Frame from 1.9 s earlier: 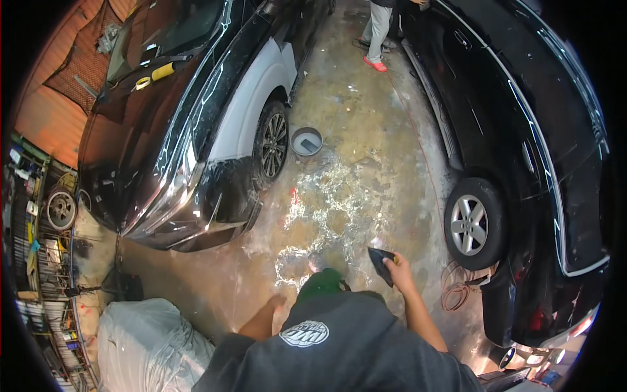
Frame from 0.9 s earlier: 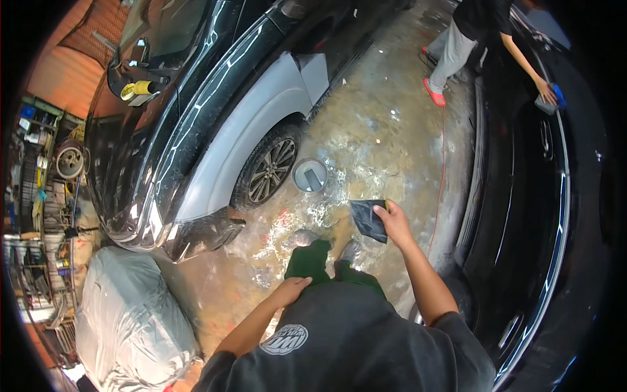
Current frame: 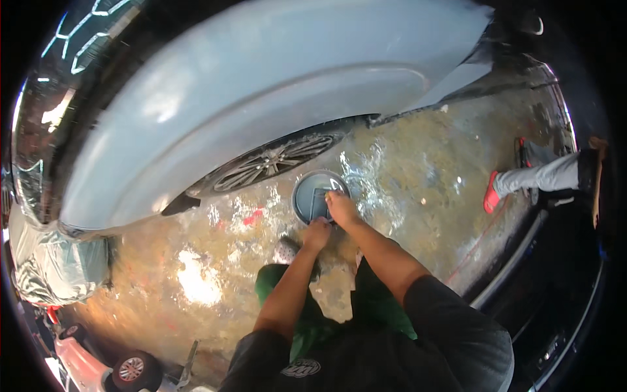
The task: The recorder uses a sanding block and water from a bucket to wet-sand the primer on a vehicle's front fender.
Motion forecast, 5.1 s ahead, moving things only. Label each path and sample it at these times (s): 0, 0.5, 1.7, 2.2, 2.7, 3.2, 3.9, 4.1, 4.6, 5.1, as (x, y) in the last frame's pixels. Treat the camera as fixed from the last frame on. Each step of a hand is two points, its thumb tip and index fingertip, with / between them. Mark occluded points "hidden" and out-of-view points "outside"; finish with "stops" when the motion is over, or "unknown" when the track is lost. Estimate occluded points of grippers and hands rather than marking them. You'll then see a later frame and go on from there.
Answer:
black sandpaper sheet with yellow backing: (321, 204) hidden (315, 211) (316, 206) (315, 207) (316, 206) (324, 201) (336, 187) (230, 162) (124, 181)
left hand: (333, 225)/(332, 223) (330, 208)/(325, 207) (301, 203)/(304, 208) (306, 201)/(304, 199) (306, 202)/(306, 201) (304, 201)/(304, 202) (287, 194)/(281, 195) (290, 182)/(281, 186) (298, 175)/(292, 179) (300, 175)/(292, 179)
right hand: (331, 199)/(334, 196) (318, 196)/(320, 193) (307, 200)/(307, 198) (311, 197)/(309, 196) (311, 197)/(311, 197) (311, 200)/(314, 198) (315, 194)/(313, 191) (317, 199)/(318, 198) (237, 160)/(237, 159) (126, 188)/(118, 179)

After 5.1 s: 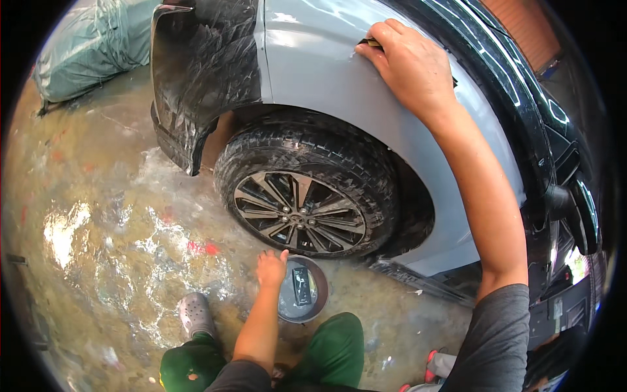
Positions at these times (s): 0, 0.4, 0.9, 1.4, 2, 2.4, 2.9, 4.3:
black sandpaper sheet with yellow backing: (375, 45) (378, 51) (396, 32) (374, 11) (375, 22) (363, 41) (404, 38) hidden
left hand: (286, 250)/(271, 249) (287, 252)/(273, 251) (287, 252)/(274, 253) (288, 252)/(274, 253) (288, 253)/(274, 253) (287, 252)/(273, 251) (287, 252)/(273, 252) (375, 151)/(402, 107)
right hand: (361, 45)/(375, 40) (361, 48)/(378, 43) (305, 29)/(314, 23) (281, 21)/(286, 15) (283, 21)/(289, 14) (354, 44)/(367, 37) (316, 26)/(321, 21) (447, 217)/(456, 224)

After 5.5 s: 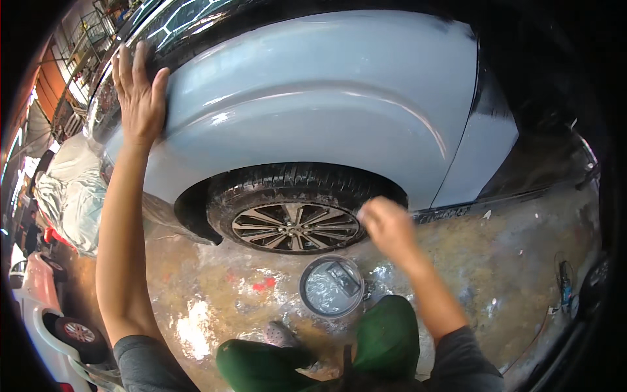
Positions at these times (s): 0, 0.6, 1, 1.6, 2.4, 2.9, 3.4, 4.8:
black sandpaper sheet with yellow backing: hidden (350, 89) (388, 77) (371, 95) (420, 119) (446, 165) (461, 168) (350, 260)
right hand: (357, 215)/(362, 213) (345, 89)/(354, 82) (293, 90)/(295, 88) (367, 92)/(378, 89) (420, 121)/(425, 122) (441, 164)/(450, 166) (449, 158)/(458, 160) (355, 235)/(355, 238)

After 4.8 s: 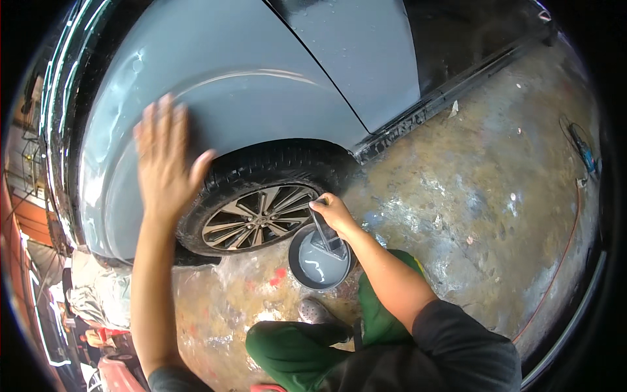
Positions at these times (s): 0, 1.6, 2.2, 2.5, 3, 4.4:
black sandpaper sheet with yellow backing: (321, 225) (335, 221) (336, 227) (334, 230) stops
left hand: (202, 146)/(175, 102) (167, 186)/(128, 170) (134, 211)/(114, 219) (155, 165)/(122, 183) (172, 162)/(130, 165) (127, 214)/(110, 221)
right hand: (313, 199)/(316, 202) (321, 198)/(325, 200) (316, 210)/(321, 211) (315, 214)/(320, 213) (313, 219)/(316, 219) (313, 218)/(317, 219)

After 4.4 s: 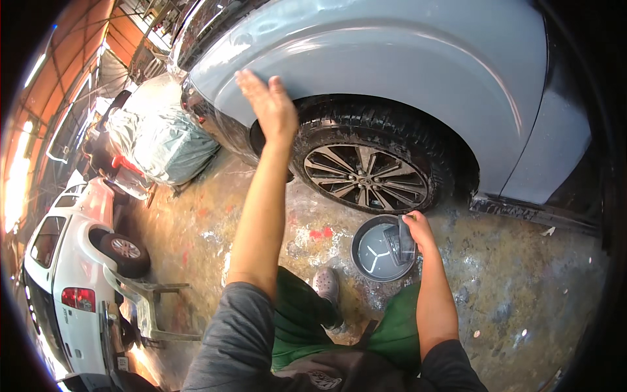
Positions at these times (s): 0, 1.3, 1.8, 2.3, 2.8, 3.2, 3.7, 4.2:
black sandpaper sheet with yellow backing: (407, 237) (393, 236) (374, 226) (364, 229) (354, 232) (352, 222) (358, 219) (341, 223)
dark rectangular sanding block: (395, 244) (395, 244) (395, 244) (383, 228) (372, 213) (359, 216) (366, 214) (349, 218)
left hand: (280, 74)/(247, 67) (388, 254)/(384, 215) (369, 230)/(369, 218) (380, 256)/(379, 251) (344, 212)/(356, 218) (339, 209)/(349, 211) (344, 207)/(353, 199) (334, 217)/(333, 205)
right hand: (403, 214)/(404, 217) (404, 213)/(402, 216) (397, 220)/(395, 216) (389, 246)/(399, 237) (365, 220)/(380, 202) (352, 224)/(364, 197) (358, 222)/(370, 197) (351, 215)/(355, 196)

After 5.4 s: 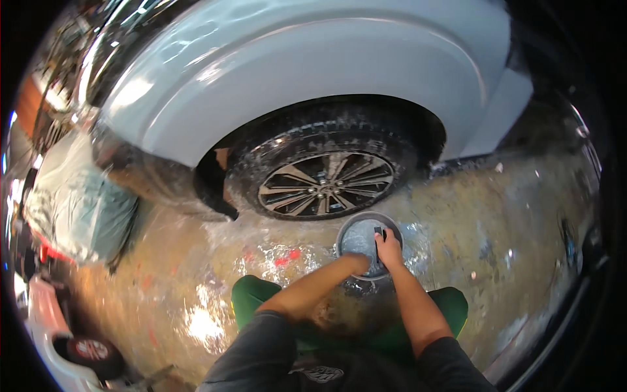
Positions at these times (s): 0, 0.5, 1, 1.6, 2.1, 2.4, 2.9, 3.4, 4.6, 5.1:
black sandpaper sheet with yellow backing: (379, 240) (384, 240) (311, 106) (213, 85) (246, 80) (269, 74) (212, 110) (175, 140) (400, 58) (453, 89)
dark rectangular sanding block: (379, 242) (383, 241) (287, 114) (169, 96) (199, 88) (226, 78) (168, 120) (135, 152) (387, 57) (452, 89)
left hand: (360, 267)/(360, 265) (350, 93)/(359, 38) (173, 141)/(183, 104) (157, 148)/(162, 120) (158, 149)/(163, 122) (157, 150)/(159, 121) (158, 147)/(154, 105) unknown
right hand: (376, 235)/(385, 232) (379, 239)/(394, 231) (304, 114)/(333, 89) (220, 103)/(222, 88) (242, 95)/(249, 79) (263, 89)/(272, 68) (179, 151)/(169, 131) (184, 146)/(174, 126) (374, 49)/(406, 45) (444, 64)/(465, 68)

